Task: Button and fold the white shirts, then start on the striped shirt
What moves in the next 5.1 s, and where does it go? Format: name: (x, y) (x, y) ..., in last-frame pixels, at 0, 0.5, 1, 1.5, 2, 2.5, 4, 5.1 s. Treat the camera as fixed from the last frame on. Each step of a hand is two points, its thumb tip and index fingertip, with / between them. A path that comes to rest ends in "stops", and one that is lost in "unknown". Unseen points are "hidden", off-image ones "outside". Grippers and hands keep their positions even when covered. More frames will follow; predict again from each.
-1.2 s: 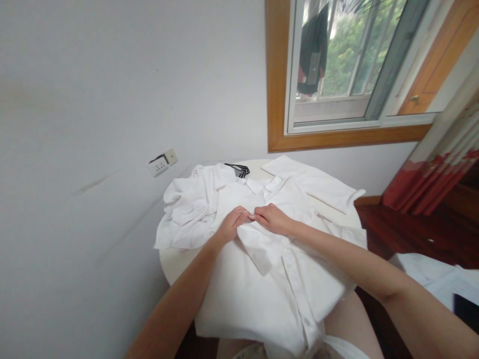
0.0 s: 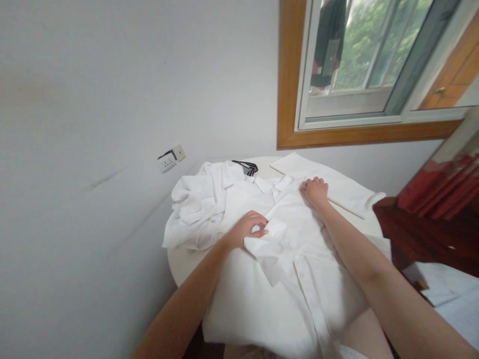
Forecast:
left hand: (270, 233)/(267, 232) (266, 229)/(265, 228) (250, 222)/(253, 225) (251, 222)/(259, 232) (258, 225)/(255, 218) (256, 228)/(251, 230) (255, 228)/(250, 232) (254, 221)/(257, 215)
right hand: (304, 186)/(308, 184) (311, 176)/(310, 177) (317, 180)/(320, 181) (317, 182)/(319, 183) (315, 182)/(321, 184) (317, 180)/(320, 185) (300, 212)/(297, 201) unknown

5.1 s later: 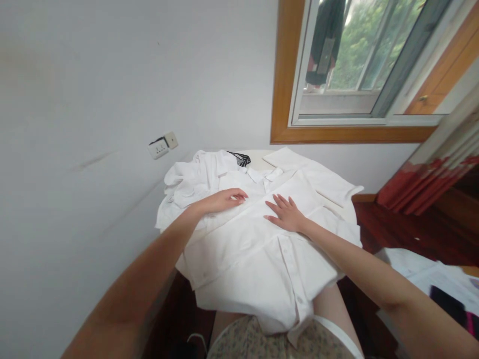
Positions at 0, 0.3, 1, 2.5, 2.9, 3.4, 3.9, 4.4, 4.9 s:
white button-up shirt: (269, 239) (269, 240) (269, 239) (267, 238) (268, 237) (266, 237) (270, 235) (277, 225) (278, 241)
left hand: (244, 205)/(248, 201) (253, 237)/(262, 225) (253, 246)/(264, 236) (277, 232)/(280, 211) (279, 210)/(280, 198) (242, 177)/(237, 171) (236, 172)/(237, 168) (235, 164)/(234, 163) (232, 215)/(241, 206)

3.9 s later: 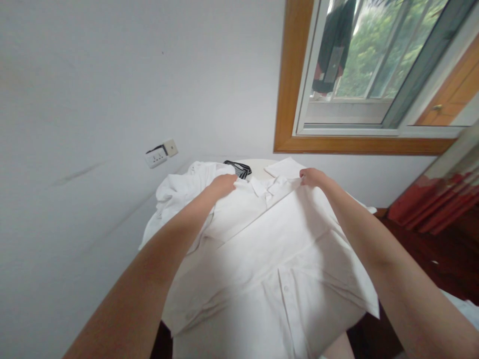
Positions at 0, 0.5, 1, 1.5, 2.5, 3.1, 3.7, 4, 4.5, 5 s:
white button-up shirt: (268, 261) (275, 252) (276, 271) (278, 277) (276, 274) (276, 274) (277, 279) (275, 280) (274, 282) (272, 271)
left hand: (233, 187)/(235, 182) (231, 180)/(230, 177) (225, 237)/(237, 226) (216, 231)/(233, 224) (265, 229)/(261, 213) (251, 226)/(243, 210) (234, 219)/(230, 206) (226, 222)/(216, 217) (226, 224)/(213, 226) (220, 203)/(210, 201)
right hand: (303, 184)/(300, 179) (318, 180)/(311, 177) (329, 217)/(315, 212) (338, 217)/(317, 210) (271, 226)/(268, 210) (299, 211)/(300, 200) (313, 203)/(325, 194) (321, 205)/(326, 202) (327, 206)/(328, 202) (335, 191)/(338, 186)

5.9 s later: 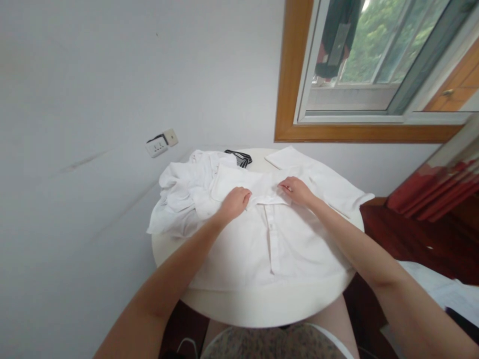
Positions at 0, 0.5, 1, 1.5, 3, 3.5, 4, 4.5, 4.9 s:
left hand: (248, 196)/(251, 198) (248, 200)/(246, 203) (252, 206)/(258, 201) (248, 204)/(254, 202) (253, 201)/(245, 203) (252, 203)/(242, 201) (260, 208)/(257, 210) (257, 204)/(252, 209) (259, 212)/(265, 203)
right hand: (282, 186)/(279, 188) (280, 196)/(282, 200) (282, 204)/(279, 198) (287, 200)/(284, 197) (283, 199)/(286, 199) (286, 203)/(291, 198) (269, 204)/(272, 208) (285, 201)/(288, 207) (295, 200)/(287, 199)

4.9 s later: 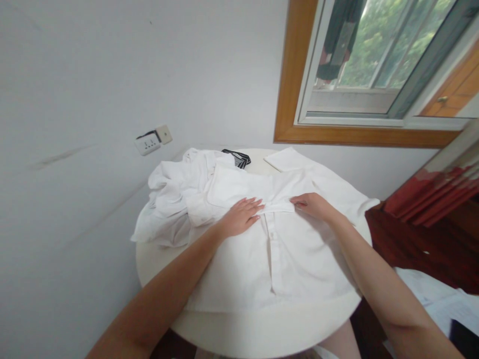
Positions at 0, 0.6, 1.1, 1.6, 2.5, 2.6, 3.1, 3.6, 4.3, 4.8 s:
white button-up shirt: (269, 238) (269, 238) (269, 238) (270, 237) (270, 239) (271, 239) (273, 238) (271, 188) (268, 193) (264, 193)
left hand: (259, 218)/(266, 208) (252, 212)/(257, 211) (245, 209)/(251, 199) (246, 215)/(255, 208) (205, 319)/(225, 285) (203, 300)/(224, 284) (192, 280)/(200, 270) (214, 164)/(212, 161) (248, 183)/(255, 177) (256, 194)/(253, 185)
right hand: (298, 205)/(289, 204) (295, 204)/(290, 203) (286, 206)/(284, 195) (292, 208)/(289, 198) (342, 302)/(318, 264) (338, 289)/(316, 264) (372, 270)/(354, 258) (333, 167)/(333, 169) (296, 172)/(296, 164) (269, 192)/(271, 184)

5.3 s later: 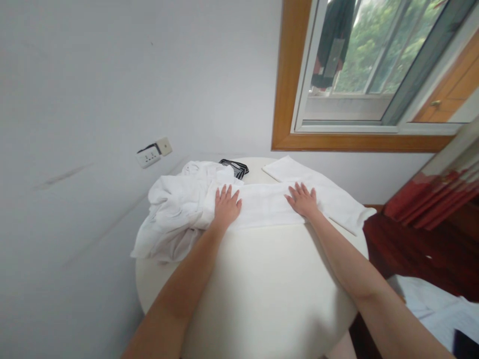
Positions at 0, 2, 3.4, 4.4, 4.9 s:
white button-up shirt: (264, 203) (264, 204) (343, 182) (316, 185) (310, 183)
left hand: (240, 200)/(240, 191) (214, 225)/(211, 231) (272, 149)/(280, 150) (301, 207)/(304, 193) (272, 232)/(278, 218)
right hand: (287, 196)/(290, 188) (307, 195)/(308, 194) (406, 180)/(406, 173) (336, 206)/(337, 193) (317, 208)/(319, 198)

